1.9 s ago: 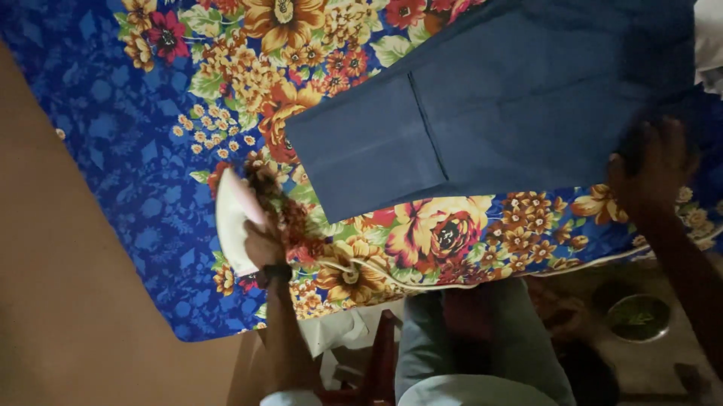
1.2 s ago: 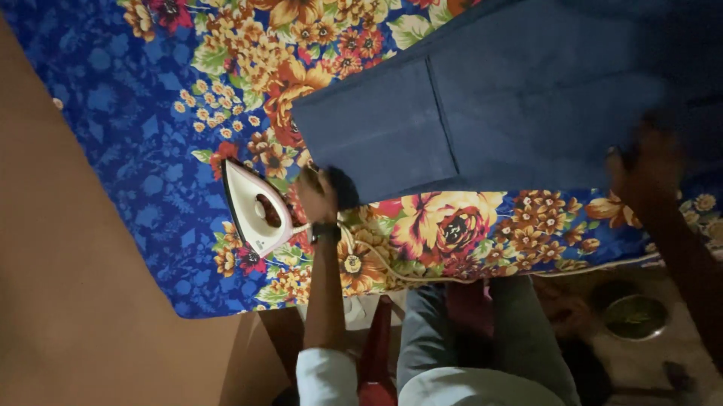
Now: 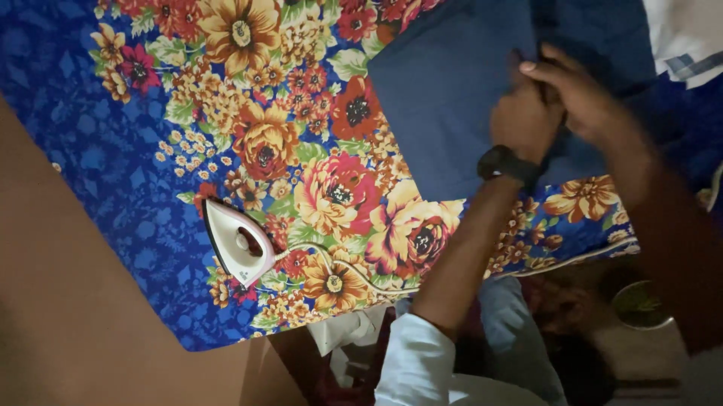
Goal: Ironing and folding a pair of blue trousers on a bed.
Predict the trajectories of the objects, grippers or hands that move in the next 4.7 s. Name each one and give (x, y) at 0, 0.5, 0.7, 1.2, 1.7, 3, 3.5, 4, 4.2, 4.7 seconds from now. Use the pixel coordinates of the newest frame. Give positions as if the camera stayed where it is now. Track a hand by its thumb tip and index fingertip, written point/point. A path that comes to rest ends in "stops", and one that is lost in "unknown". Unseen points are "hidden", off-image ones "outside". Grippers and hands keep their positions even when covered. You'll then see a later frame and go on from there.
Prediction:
white and pink iron: (238, 242) (238, 242) (238, 242) (238, 242) (238, 242) (229, 259) (229, 236) (321, 185) (330, 195) (341, 202)
blue trousers: (497, 90) (505, 102) (507, 101) (503, 101) (465, 108) (351, 136) stops
left hand: (556, 86)/(509, 49) (619, 88)/(564, 39) (611, 94)/(568, 45) (426, 136)/(408, 135) (382, 138)/(373, 129) (278, 233)/(253, 233) (255, 216)/(249, 222) (329, 171)/(333, 173) (339, 177)/(343, 182) (351, 186)/(351, 184)
right hand: (530, 68)/(534, 55) (585, 46)/(584, 60) (590, 40)/(602, 58) (609, 65)/(629, 39) (541, 103)/(572, 68) (423, 175)/(436, 144) (415, 167)/(417, 132) (441, 170)/(439, 134) (454, 167)/(445, 136) (451, 173)/(448, 146)

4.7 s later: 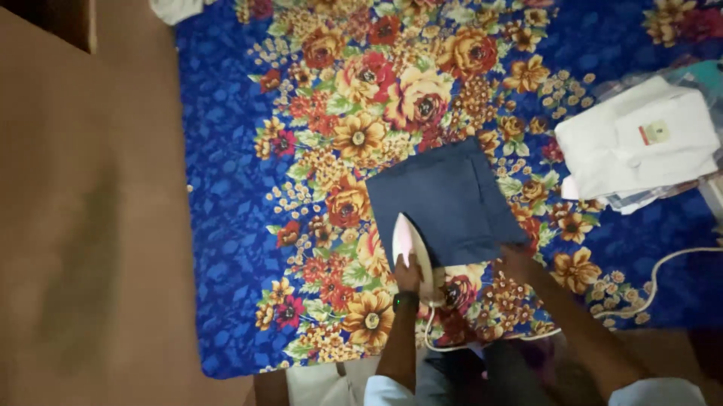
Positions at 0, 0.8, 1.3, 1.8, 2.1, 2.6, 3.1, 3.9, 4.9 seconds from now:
white and pink iron: (410, 255) (408, 232) (411, 206) (410, 203) (408, 219) (408, 215) (409, 242) (451, 231) (499, 211)
left hand: (415, 250)/(412, 251) (408, 228)/(399, 236) (409, 207)/(409, 220) (410, 203)/(408, 215) (411, 219)/(409, 228) (406, 218)/(406, 230) (409, 253)/(411, 266) (460, 246)/(457, 254) (508, 227)/(504, 233)
right hand: (493, 265)/(493, 242) (482, 228)/(489, 217) (449, 211)/(454, 184) (450, 213)/(453, 183) (449, 216)/(451, 185) (452, 214)/(453, 184) (451, 225)/(453, 196) (482, 224)/(482, 206) (576, 189)/(574, 180)

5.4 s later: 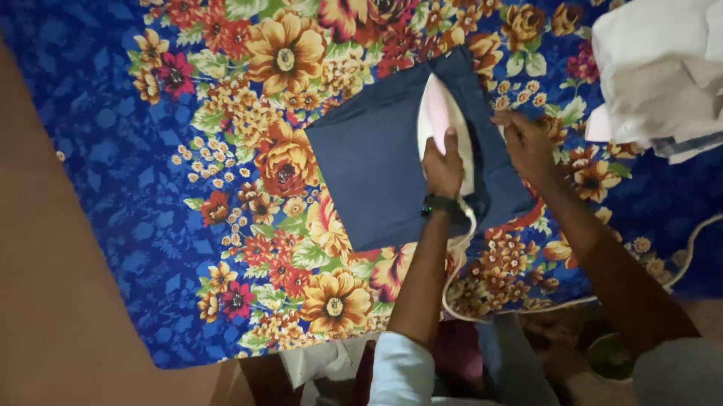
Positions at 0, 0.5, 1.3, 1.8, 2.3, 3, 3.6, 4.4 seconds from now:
white and pink iron: (444, 135) (469, 134) (400, 145) (376, 141) (342, 176) (353, 249) (384, 238) (508, 208)
left hand: (450, 129)/(452, 147) (477, 118)/(468, 132) (406, 138)/(404, 155) (377, 135)/(374, 152) (331, 166)/(336, 182) (351, 248)/(357, 256) (392, 240)/(395, 247) (520, 213)/(505, 209)
right hand: (508, 123)/(498, 113) (513, 103)/(506, 87) (446, 137)/(454, 103) (439, 145)/(453, 110) (441, 146)/(456, 113) (437, 209)/(444, 179) (463, 237)/(470, 208) (579, 230)/(592, 209)

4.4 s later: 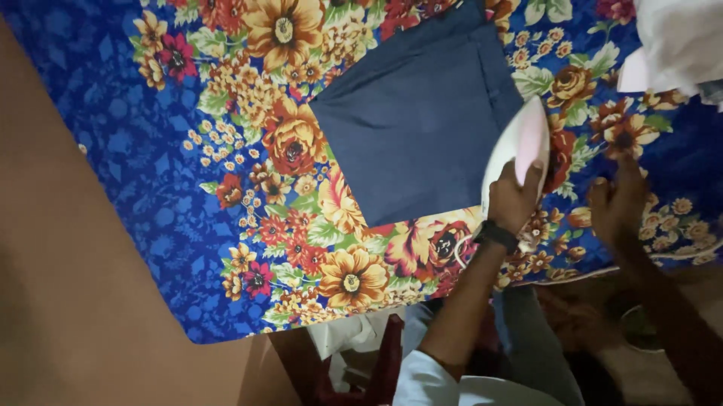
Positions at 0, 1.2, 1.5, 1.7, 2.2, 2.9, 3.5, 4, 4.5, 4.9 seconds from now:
white and pink iron: (519, 158) (262, 220) stops
blue trousers: (420, 121) (420, 121) (425, 123) (428, 122) (421, 123) (426, 121) (426, 122) (461, 104) (477, 101) (474, 102)
left hand: (533, 163)/(517, 160) (321, 212)/(290, 204) (369, 186)/(349, 182) (372, 177)/(365, 170) (343, 166)/(340, 166) (387, 192)/(361, 173) (373, 180)/(355, 159) (488, 151)/(458, 111) (538, 165)/(521, 126) (498, 214)/(484, 179)
right hand: (600, 178)/(616, 153) (517, 158)/(536, 145) (517, 157)/(540, 133) (517, 158)/(531, 137) (511, 145)/(527, 118) (411, 197)/(406, 174) (411, 234)/(417, 192) (497, 150)/(474, 153) (510, 111)/(514, 96) (512, 109)/(519, 81)

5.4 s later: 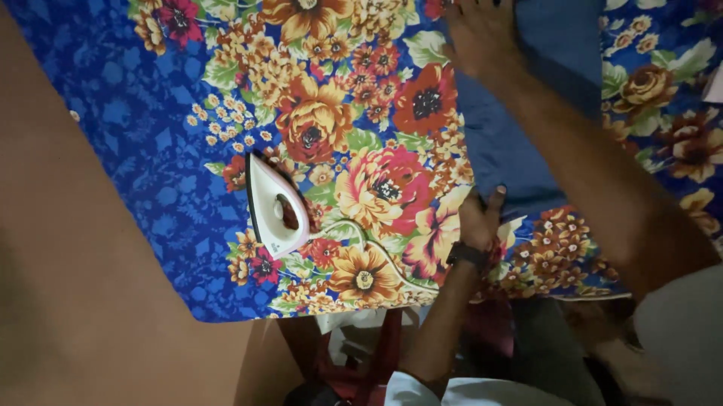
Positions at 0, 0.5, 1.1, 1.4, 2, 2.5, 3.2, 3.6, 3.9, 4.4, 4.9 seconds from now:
white and pink iron: (277, 208) (277, 208) (278, 209) (268, 208) (493, 148) (512, 188) (545, 189) (577, 168) (596, 179) (622, 199) (584, 111)
left hand: (503, 189)/(496, 183) (503, 221)/(494, 224) (328, 206)/(292, 204) (298, 192)/(287, 202) (484, 153)/(484, 165) (504, 187)/(504, 195) (550, 199)/(535, 192) (582, 181)/(564, 175) (596, 187)/(585, 171) (620, 220)/(590, 205) (563, 141)/(548, 117)

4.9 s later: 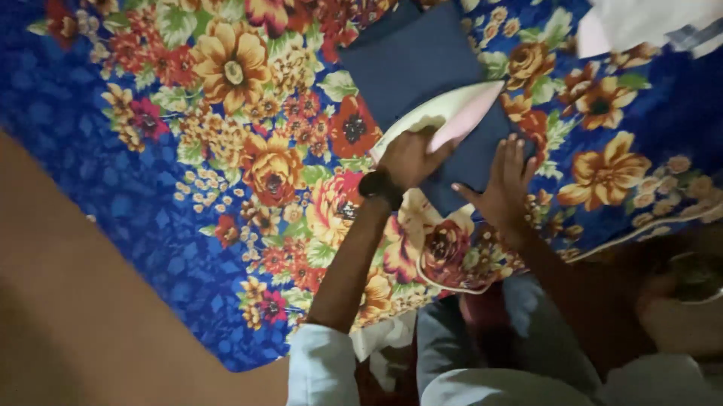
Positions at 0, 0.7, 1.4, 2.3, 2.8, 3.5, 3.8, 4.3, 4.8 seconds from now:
white and pink iron: (437, 124) (430, 131) (438, 89) (400, 96) (361, 87) (295, 217) (254, 232) (241, 239) (241, 239)
blue trousers: (432, 99) (432, 99) (432, 99) (432, 99) (432, 99) (443, 118) (444, 123) (442, 122) (442, 117)
left hand: (455, 148)/(444, 132) (447, 155)/(436, 146) (448, 86)/(427, 101) (387, 85)/(388, 116) (339, 80)/(355, 114) (301, 241)/(319, 251) (281, 249)/(281, 264) (308, 217)/(280, 217) (393, 66)/(385, 64)
right hand: (453, 189)/(502, 144) (448, 197)/(499, 158) (446, 207)/(495, 169) (445, 204)/(489, 169) (449, 206)/(491, 169) (449, 37)/(448, 32) (454, 68)/(469, 72) (452, 65)/(451, 54) (447, 57)/(446, 57)

